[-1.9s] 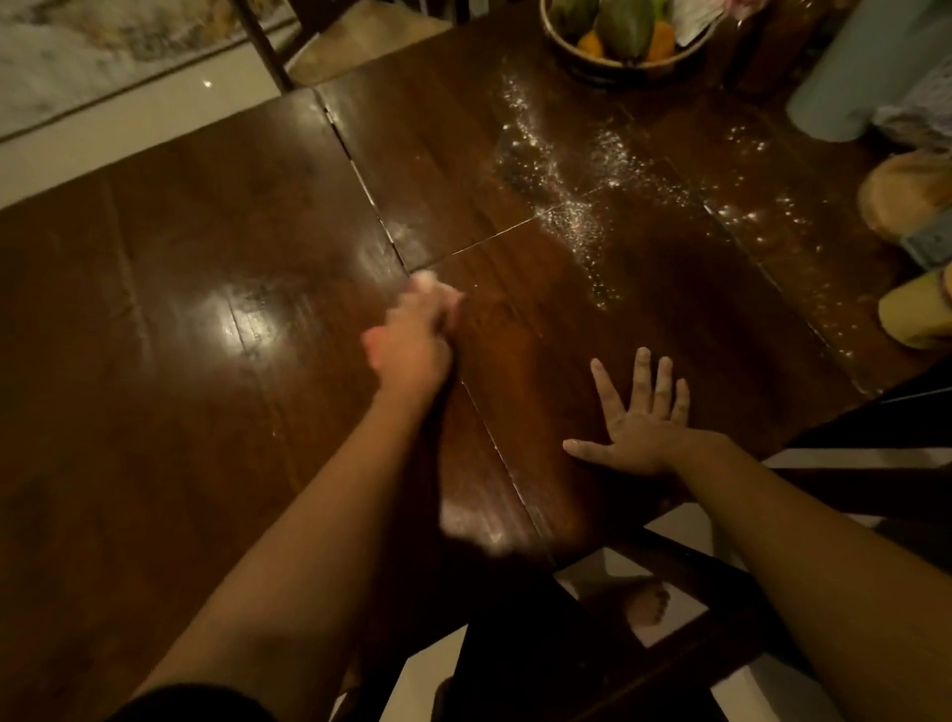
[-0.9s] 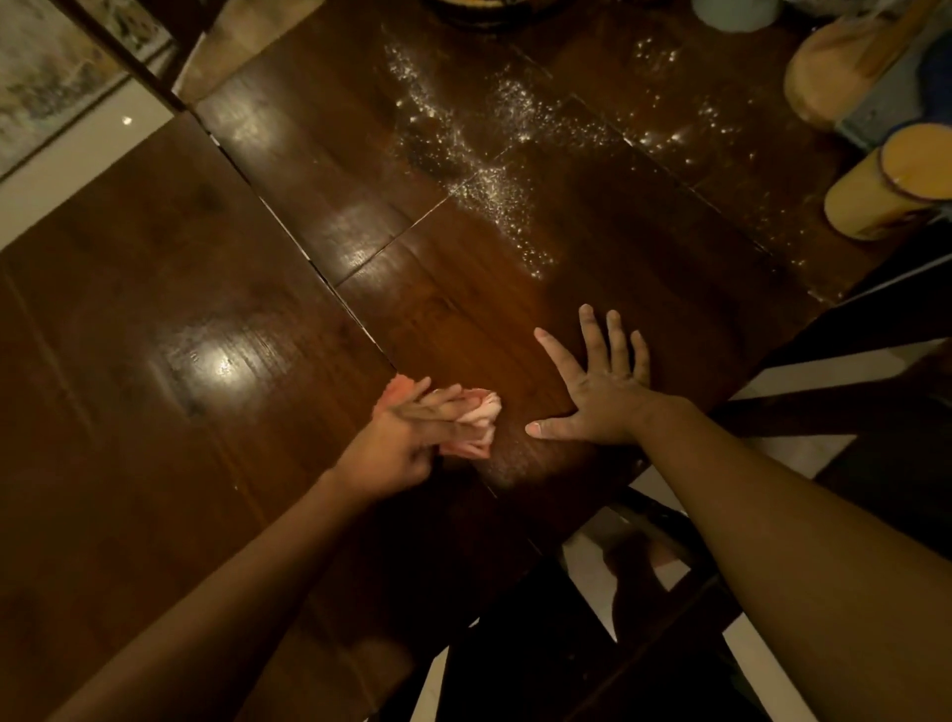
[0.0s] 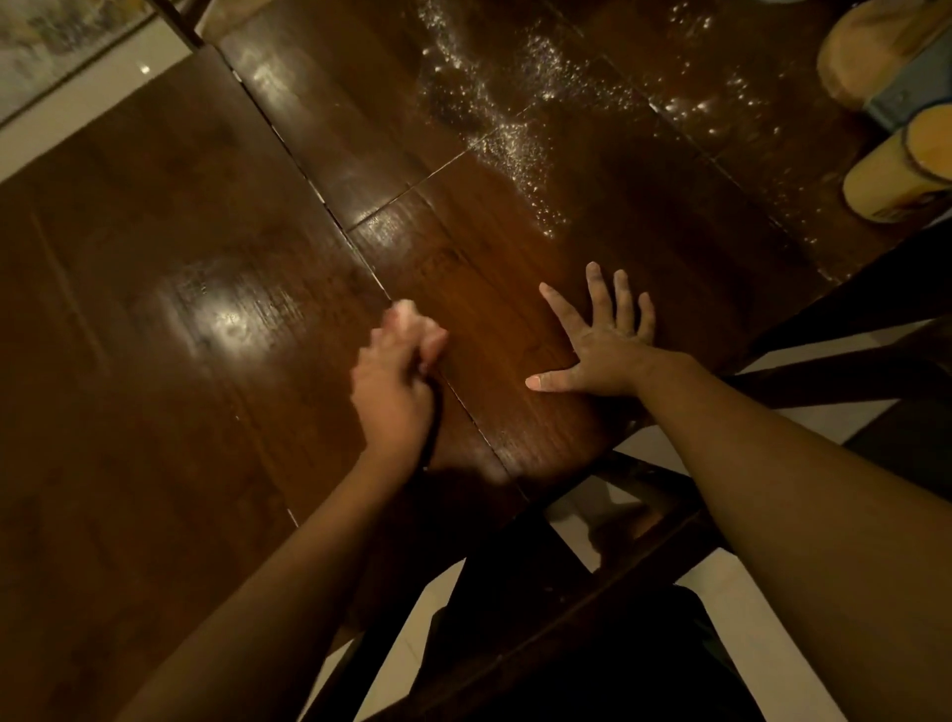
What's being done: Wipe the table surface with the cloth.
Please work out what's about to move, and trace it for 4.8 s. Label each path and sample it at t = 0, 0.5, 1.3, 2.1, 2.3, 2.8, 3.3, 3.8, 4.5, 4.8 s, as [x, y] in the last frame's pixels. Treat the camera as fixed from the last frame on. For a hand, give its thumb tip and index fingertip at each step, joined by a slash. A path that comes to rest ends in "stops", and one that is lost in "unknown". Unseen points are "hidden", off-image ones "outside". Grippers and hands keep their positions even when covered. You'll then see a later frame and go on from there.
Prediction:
pink cleaning cloth: [412, 338] [330, 422] [262, 424] [272, 404] [428, 443] [554, 329] [609, 269] [487, 247] [523, 138] [454, 113]
left hand: [412, 369]/[417, 313] [326, 451]/[330, 400] [274, 439]/[271, 393] [287, 443]/[277, 384] [409, 482]/[445, 432] [561, 369]/[576, 306] [593, 299]/[634, 246] [473, 276]/[505, 220] [519, 180]/[536, 126] [458, 137]/[461, 96]
right hand: [529, 388]/[546, 286] [602, 368]/[585, 308] [573, 368]/[544, 318] [440, 413]/[417, 336] [468, 386]/[434, 339] [627, 346]/[623, 294] [680, 314]/[674, 267] [663, 300]/[670, 245] [616, 232]/[615, 185] [614, 235]/[615, 182]

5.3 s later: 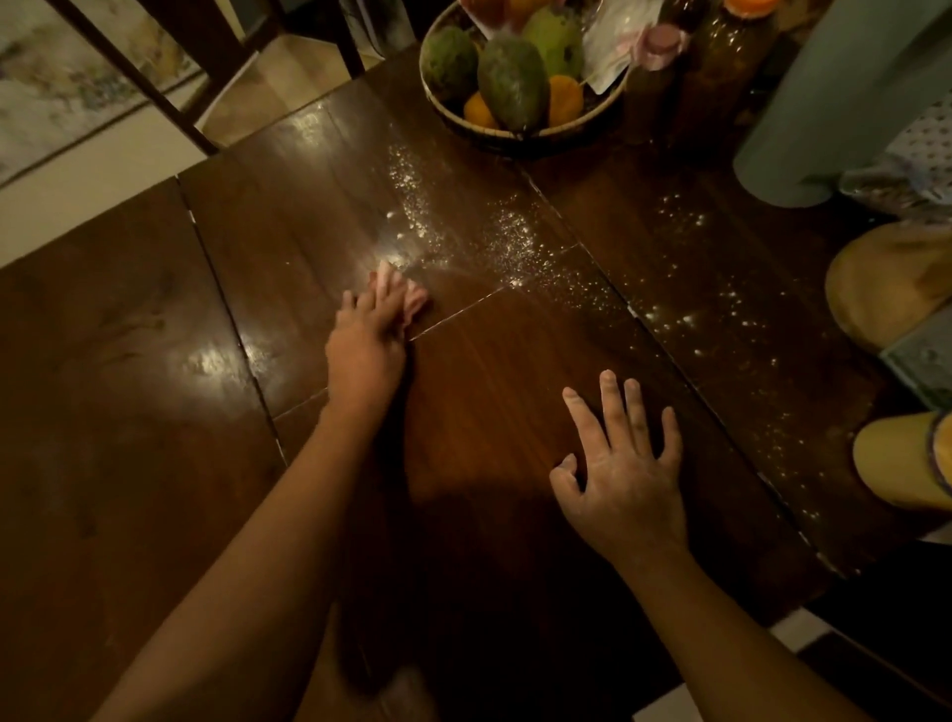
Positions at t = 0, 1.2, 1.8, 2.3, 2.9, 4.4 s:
pink cleaning cloth: [397, 296] [380, 209] [388, 164] [412, 174] [373, 234] [442, 169]
left hand: [391, 333]/[405, 276] [369, 232]/[391, 197] [371, 180]/[391, 156] [386, 188]/[419, 162] [339, 246]/[373, 221] [462, 179]/[466, 147]
right hand: [574, 460]/[581, 392] [484, 391]/[485, 328] [490, 391]/[487, 330] [491, 389]/[487, 330] [494, 387]/[488, 329] [493, 382]/[482, 327]

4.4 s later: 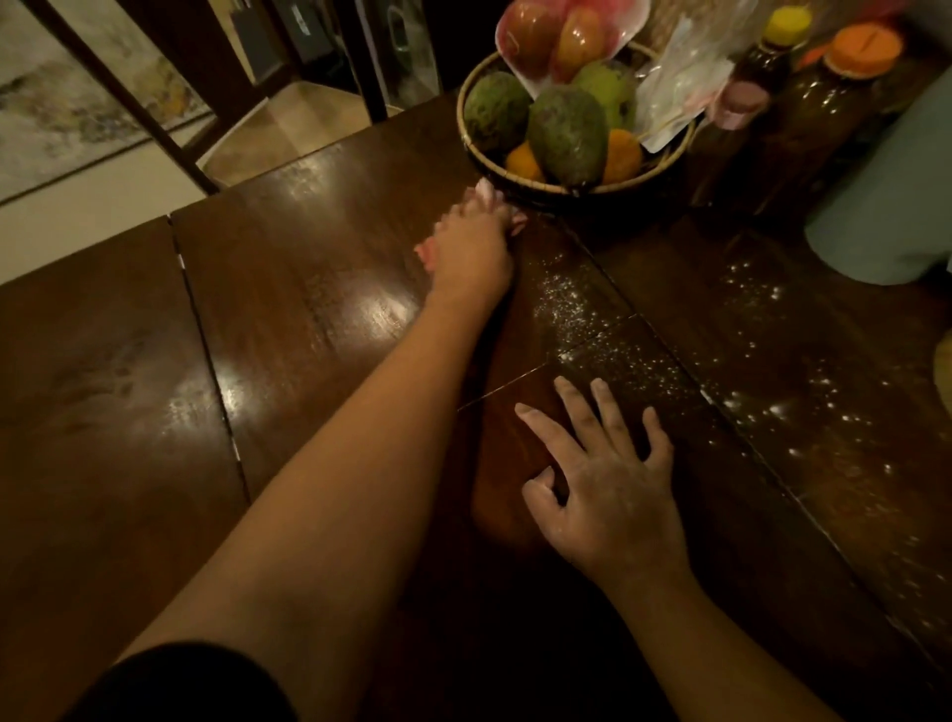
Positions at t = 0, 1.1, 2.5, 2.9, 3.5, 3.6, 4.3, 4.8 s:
pink cleaning cloth: [476, 222] [565, 328] [744, 246] [749, 275] [846, 333] [889, 352] [682, 474] [747, 418]
left hand: [500, 234]/[503, 200] [532, 351]/[602, 327] [742, 277]/[755, 228] [709, 296]/[762, 252] [823, 370]/[905, 318] [861, 392]/outside [629, 513]/[728, 489] [695, 439]/[795, 416]
right hand: [542, 479]/[526, 407] [554, 465]/[535, 417] [699, 611]/[707, 519] [694, 606]/[702, 518] [703, 603]/[702, 533] [706, 600]/[701, 546] [705, 604]/[701, 521] [721, 604]/[706, 519]

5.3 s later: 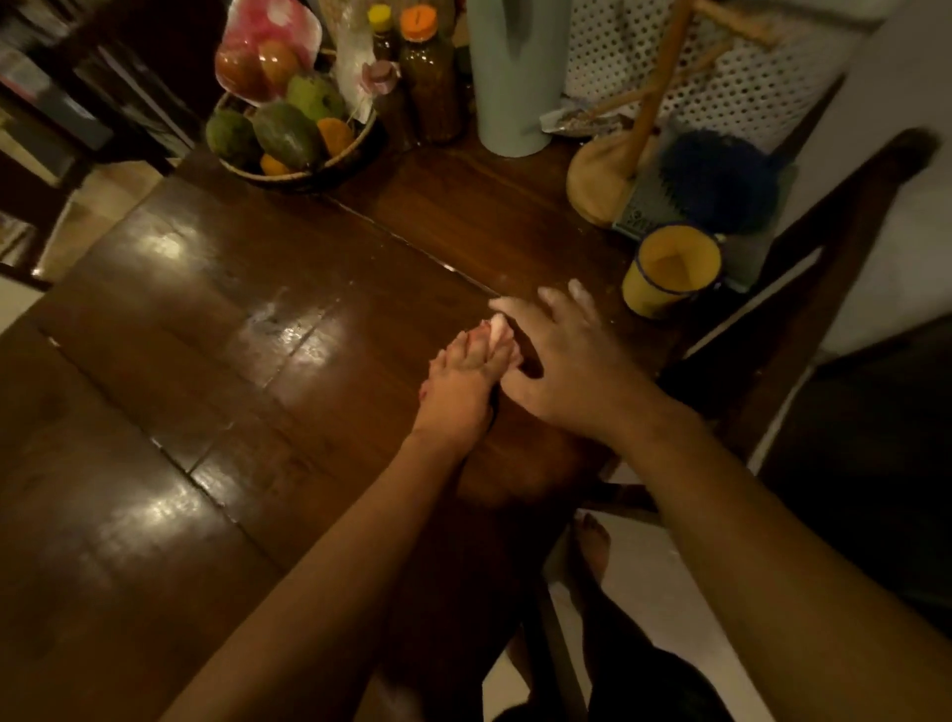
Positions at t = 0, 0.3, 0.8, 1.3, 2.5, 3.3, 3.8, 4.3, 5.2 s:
pink cleaning cloth: [483, 348] [524, 265] [527, 321] [591, 262] [594, 325] [615, 376] [594, 255] [613, 373] outside
left hand: [485, 379]/[505, 326] [525, 295]/[534, 242] [495, 350]/[542, 304] [565, 288]/[597, 239] [583, 353]/[626, 311] [577, 383]/[651, 370] [567, 276]/[607, 245] [603, 410]/[639, 347] outside
right hand: [501, 367]/[496, 298] [707, 412]/[703, 352] [715, 414]/[707, 361] [712, 413]/[699, 363] [718, 409]/[702, 361] [717, 408]/[699, 371] [715, 408]/[699, 372] [710, 409]/[698, 370] [493, 623]/[470, 561]

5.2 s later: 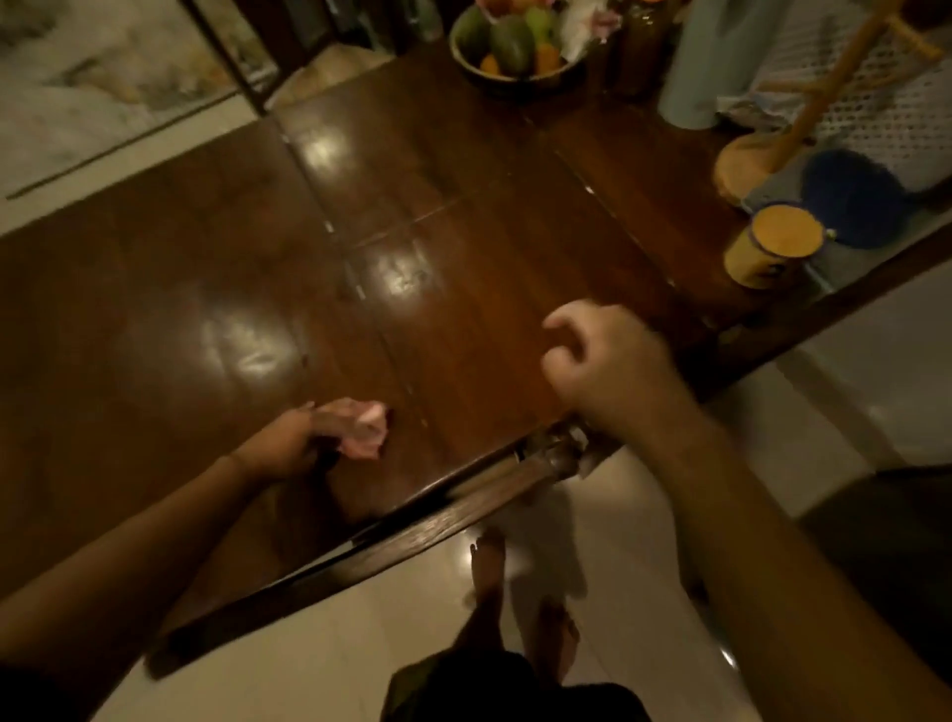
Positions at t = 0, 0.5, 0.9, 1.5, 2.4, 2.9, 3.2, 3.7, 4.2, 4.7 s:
pink cleaning cloth: [354, 427] [158, 560] [98, 604] [79, 653] [124, 541] [184, 474] [302, 442] [246, 499] [94, 627] outside
left hand: [339, 449]/[377, 425] [173, 587]/[176, 543] [73, 659]/[107, 586] [69, 665]/[95, 642] [115, 584]/[128, 518] [178, 512]/[187, 455] [278, 467]/[311, 419] [200, 516]/[257, 499] [42, 654]/[110, 621] outside/[2, 577]
right hand: [550, 347]/[546, 318] [336, 545]/[361, 542] [180, 620]/[203, 632] [158, 645]/[159, 638] [85, 602]/[112, 594] [201, 593]/[261, 597] [287, 540]/[326, 550] [286, 539]/[320, 540] [92, 657]/[140, 641] [104, 651]/[133, 586]

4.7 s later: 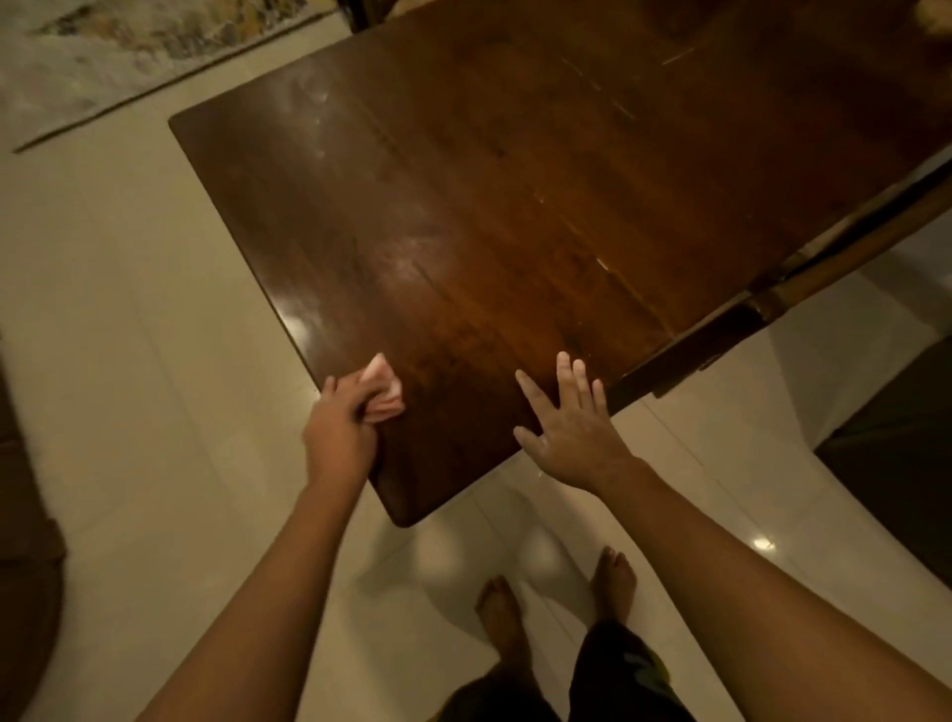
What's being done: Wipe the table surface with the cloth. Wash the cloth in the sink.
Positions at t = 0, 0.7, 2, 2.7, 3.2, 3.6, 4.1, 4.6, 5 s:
pink cleaning cloth: [376, 390] [483, 297] [600, 407] hidden hidden hidden hidden hidden hidden
left hand: [356, 429]/[381, 377] [477, 337]/[498, 284] [602, 414]/[616, 399] unknown
right hand: [517, 424]/[526, 368] [556, 448]/[543, 396] [670, 485]/[653, 449] unknown

